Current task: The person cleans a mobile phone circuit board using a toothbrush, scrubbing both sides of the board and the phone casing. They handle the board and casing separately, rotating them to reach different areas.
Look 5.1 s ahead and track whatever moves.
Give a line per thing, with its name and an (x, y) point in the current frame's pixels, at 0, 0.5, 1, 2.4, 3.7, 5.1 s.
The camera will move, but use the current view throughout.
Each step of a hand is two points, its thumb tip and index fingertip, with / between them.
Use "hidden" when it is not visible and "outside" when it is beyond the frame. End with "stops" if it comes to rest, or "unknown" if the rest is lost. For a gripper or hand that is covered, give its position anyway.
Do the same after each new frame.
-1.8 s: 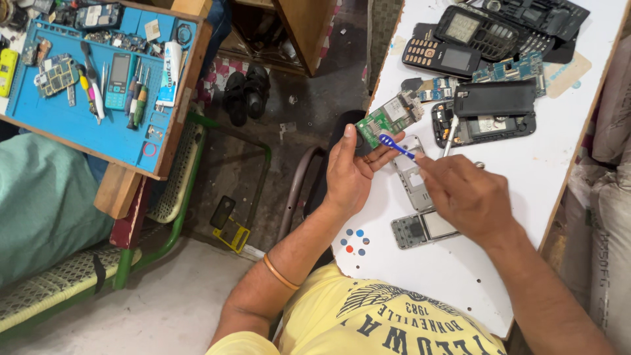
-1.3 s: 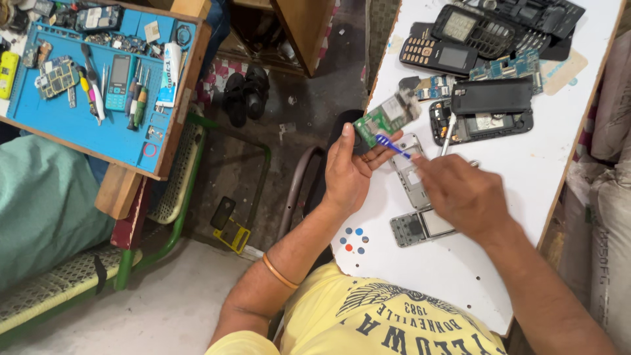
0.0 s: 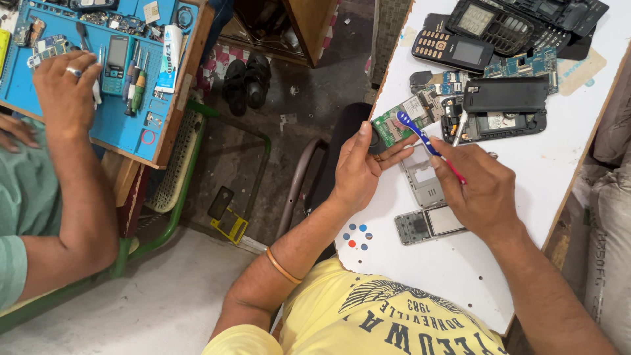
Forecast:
green phone circuit board with screen: (402, 121) (394, 119) (398, 129) (424, 158) (417, 154) (426, 150)
blue and pink toothbrush: (434, 149) (432, 174) (465, 146) (461, 145) (458, 150) (451, 149)
left hand: (362, 123)/(398, 121) (352, 121)/(392, 120) (358, 124)/(398, 128) (401, 140)/(415, 134) (420, 180)/(424, 144) (418, 178)/(415, 144)
right hand: (434, 161)/(433, 139) (441, 181)/(437, 161) (475, 151)/(466, 124) (441, 174)/(441, 140) (432, 184)/(434, 143) (435, 175)/(438, 133)

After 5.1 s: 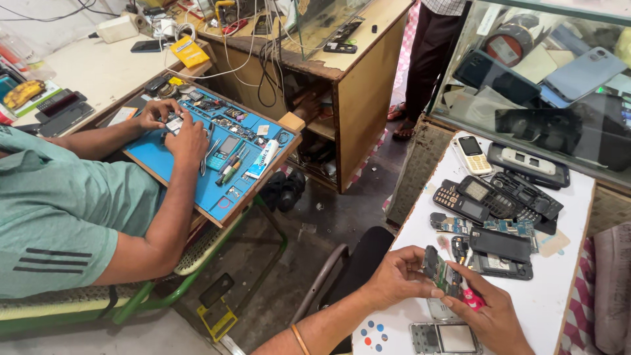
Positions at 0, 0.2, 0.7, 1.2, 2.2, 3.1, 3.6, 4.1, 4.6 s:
green phone circuit board with screen: (443, 275) (447, 275) (469, 277) (465, 287) (468, 284) (467, 280) (467, 281) (471, 292) (470, 291)
blue and pink toothbrush: (462, 281) (469, 284) (489, 294) (492, 295) (509, 298) (506, 298) stops
left hand: (435, 293)/(435, 266) (439, 295)/(439, 266) (447, 303)/(454, 271) (449, 303)/(456, 275) (446, 282)/(457, 281) (438, 269)/(446, 257) (425, 263)/(434, 259) (435, 286)/(439, 278) (436, 286)/(439, 277)
right hand: (447, 301)/(453, 266) (452, 303)/(460, 268) (472, 310)/(481, 285) (466, 317)/(484, 286) (469, 310)/(498, 283) (466, 310)/(493, 283) (467, 308)/(492, 282) (468, 312)/(493, 288) (465, 313)/(490, 287)

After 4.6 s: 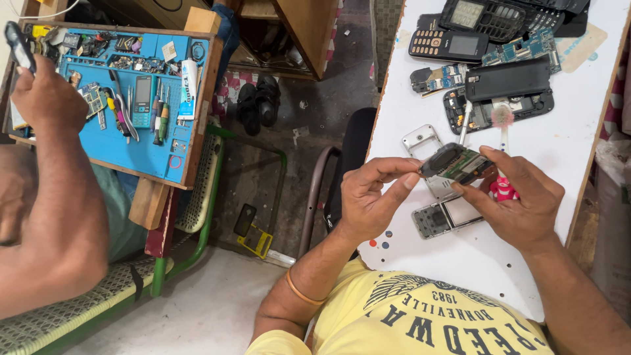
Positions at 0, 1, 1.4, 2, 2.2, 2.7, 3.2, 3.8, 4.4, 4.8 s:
green phone circuit board with screen: (457, 165) (455, 165) (452, 163) (478, 165) (476, 167) (458, 152) (465, 144) stops
blue and pink toothbrush: (504, 158) (502, 163) (496, 164) (492, 203) (492, 201) (489, 184) (489, 192) stops
left hand: (412, 179)/(415, 166) (410, 173)/(410, 164) (413, 173)/(410, 160) (466, 190)/(452, 151) (465, 191)/(449, 153) (449, 171)/(433, 123) (461, 191)/(439, 122) (462, 190)/(438, 124) (460, 190)/(446, 131) (462, 190)/(448, 132)
right hand: (459, 186)/(484, 148) (457, 188)/(481, 150) (454, 193)/(476, 152) (519, 207)/(465, 189) (517, 206)/(463, 184) (475, 186)/(465, 176) (482, 175)/(472, 168) stops

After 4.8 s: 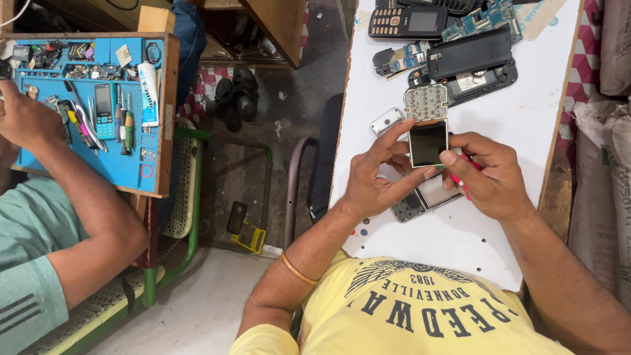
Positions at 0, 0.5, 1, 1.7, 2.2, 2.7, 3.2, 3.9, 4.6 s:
green phone circuit board with screen: (427, 126) (415, 126) (381, 126) (398, 138) (388, 133) (386, 140) (382, 140) (384, 139) (410, 128)
blue and pink toothbrush: (457, 172) (456, 139) (448, 137) (451, 133) (445, 146) (441, 154) (424, 166) (457, 140) (463, 104)
left hand: (429, 174)/(409, 117) (402, 149)/(390, 108) (356, 135)/(366, 113) (371, 147)/(374, 131) (363, 141)/(364, 128) (363, 143)/(358, 124) (356, 139)/(351, 123) (356, 139)/(351, 123) (387, 161)/(391, 130)
right hand: (448, 157)/(438, 149) (449, 152)/(449, 128) (446, 152)/(451, 117) (454, 157)/(432, 126) (456, 162)/(437, 141) (452, 169)/(431, 147) (439, 184)/(417, 163) (464, 163)/(450, 135) (414, 170)/(449, 97)

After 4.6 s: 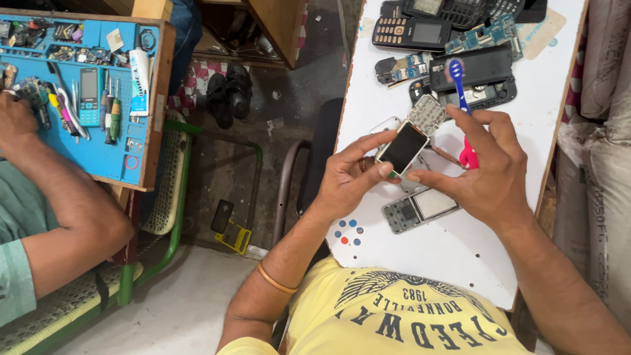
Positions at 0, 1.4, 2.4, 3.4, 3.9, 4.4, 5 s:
green phone circuit board with screen: (411, 136) (418, 141) (421, 152) (386, 125) (391, 131) (406, 141) (406, 141)
blue and pink toothbrush: (465, 115) (464, 112) (498, 103) (468, 113) (452, 145) (447, 153) (457, 163)
left hand: (386, 168)/(392, 137) (389, 172)/(392, 154) (379, 167)/(389, 148) (380, 138)/(387, 118) (378, 151)/(375, 113) (388, 164)/(391, 125) (389, 162)/(389, 124)
right hand: (412, 178)/(452, 108) (399, 187)/(456, 99) (469, 131)/(480, 105) (457, 147)/(458, 121) (453, 151)/(454, 137) (446, 157)/(448, 143) (463, 169)/(463, 154)

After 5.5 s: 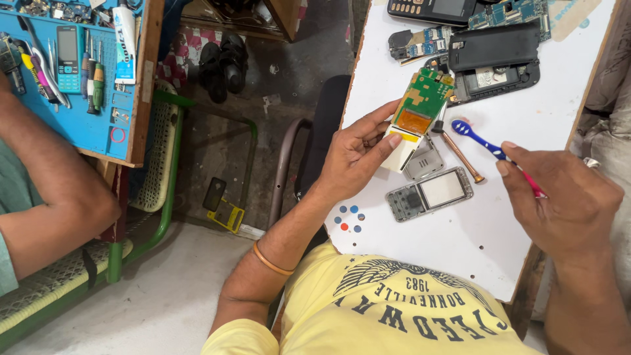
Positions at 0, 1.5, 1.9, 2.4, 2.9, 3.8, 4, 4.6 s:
green phone circuit board with screen: (415, 116) (423, 128) (417, 123) (414, 118) (423, 127) (429, 140) (430, 143) (429, 146)
blue and pink toothbrush: (499, 154) (467, 130) (485, 127) (457, 160) (480, 161) (513, 133) (520, 121) (488, 129)
left hand: (397, 140)/(400, 102) (403, 151)/(408, 114) (400, 145)/(404, 109) (396, 143)/(400, 108) (402, 148)/(408, 121) (403, 158)/(411, 134) (404, 159)/(413, 134) (408, 166)/(415, 137)
right hand: (501, 161)/(509, 148) (465, 141)/(470, 134) (487, 137)/(495, 122) (458, 168)/(461, 151) (478, 166)/(485, 156) (493, 152)/(497, 129) (479, 138)/(489, 118) (472, 124)/(485, 120)

